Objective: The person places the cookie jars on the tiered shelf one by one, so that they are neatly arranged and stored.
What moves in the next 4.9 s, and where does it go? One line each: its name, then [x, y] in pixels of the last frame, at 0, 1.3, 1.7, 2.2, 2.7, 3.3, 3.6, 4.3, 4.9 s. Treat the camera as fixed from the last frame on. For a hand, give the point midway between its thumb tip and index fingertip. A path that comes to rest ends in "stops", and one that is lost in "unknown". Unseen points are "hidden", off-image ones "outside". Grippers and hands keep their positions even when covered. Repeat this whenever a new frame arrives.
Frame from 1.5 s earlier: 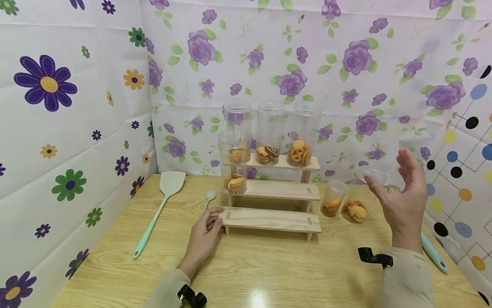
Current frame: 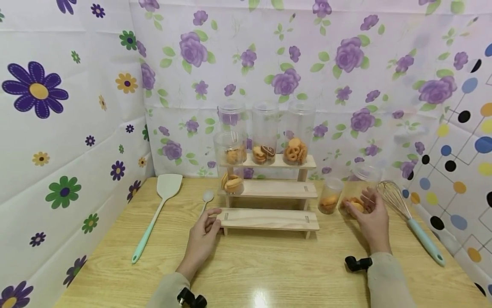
large clear cookie jar: [360, 192] [375, 183] [383, 167] [363, 158] [326, 160] [288, 162] [275, 162] [265, 163] [264, 163]
right hand: [352, 192] [359, 188] [364, 175] [346, 168] [315, 173] [280, 174] [268, 173] [258, 172] [259, 173]

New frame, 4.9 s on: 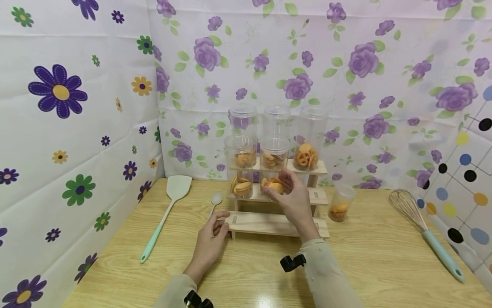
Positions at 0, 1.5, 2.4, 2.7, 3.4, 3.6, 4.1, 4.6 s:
small clear cookie jar: [341, 204] [341, 204] [342, 204] [342, 203] [342, 203] [343, 201] [349, 197] [357, 178]
right hand: [269, 177] [345, 173] [342, 193] [338, 195] [334, 203] [334, 203] [340, 197] [345, 179]

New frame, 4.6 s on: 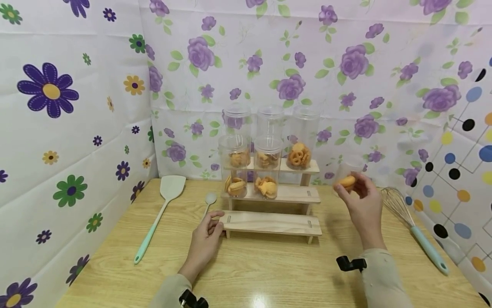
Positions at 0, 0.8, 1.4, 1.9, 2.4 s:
small clear cookie jar: [347, 176] [316, 172] [302, 177] stops
right hand: [337, 178] [310, 177] [296, 181] stops

